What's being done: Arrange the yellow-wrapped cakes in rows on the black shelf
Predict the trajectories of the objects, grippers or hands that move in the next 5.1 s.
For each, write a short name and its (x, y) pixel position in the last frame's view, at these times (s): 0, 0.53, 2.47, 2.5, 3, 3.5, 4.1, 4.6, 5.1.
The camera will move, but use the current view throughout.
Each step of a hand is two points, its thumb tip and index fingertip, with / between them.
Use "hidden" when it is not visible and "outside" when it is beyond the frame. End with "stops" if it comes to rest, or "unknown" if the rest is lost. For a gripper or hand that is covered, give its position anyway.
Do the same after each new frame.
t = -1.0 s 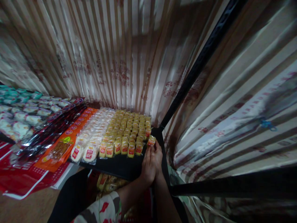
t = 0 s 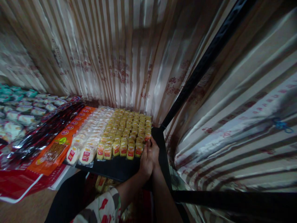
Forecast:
yellow-wrapped cake: hidden hidden hidden hidden (122, 200) (137, 186) (153, 150) (147, 142) (147, 141)
left hand: (149, 149)/(148, 143) (148, 163)/(148, 154) (105, 193)/(108, 191) (105, 195)/(108, 194) (110, 212)/(111, 212) (129, 188)/(135, 186) (151, 171)/(152, 161) (149, 159)/(149, 150) (149, 158)/(149, 149)
right hand: (149, 141)/(147, 135) (150, 151)/(152, 144) (121, 189)/(120, 186) (121, 189)/(120, 186) (129, 207)/(132, 198) (137, 200)/(139, 183) (152, 156)/(154, 152) (148, 149)/(149, 143) (149, 147)/(150, 140)

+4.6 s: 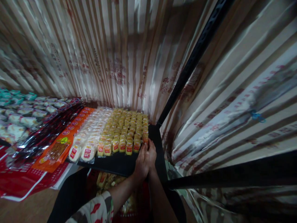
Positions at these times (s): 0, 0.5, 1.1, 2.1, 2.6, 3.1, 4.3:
left hand: (147, 153)/(147, 145) (146, 152)/(147, 144) (146, 155)/(147, 147) (105, 197)/(108, 189) (108, 195)/(110, 187) (111, 184)/(114, 190) (143, 163)/(144, 155)
right hand: (146, 144)/(147, 139) (147, 143)/(148, 136) (147, 144)/(151, 138) (112, 197)/(109, 190) (114, 195)/(111, 187) (119, 193)/(118, 189) (146, 167)/(148, 160)

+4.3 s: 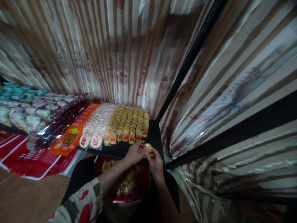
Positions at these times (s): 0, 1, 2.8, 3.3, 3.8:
yellow-wrapped cake: (148, 148) (145, 135) stops
right hand: (147, 152)/(149, 148) (146, 136)/(149, 133) unknown

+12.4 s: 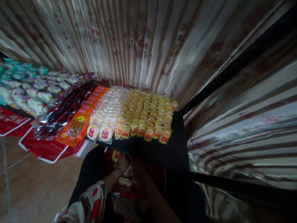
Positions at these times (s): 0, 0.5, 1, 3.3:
left hand: (126, 160)/(128, 157) (126, 160)/(127, 160) (135, 177)/(137, 164) (194, 126)/(191, 108)

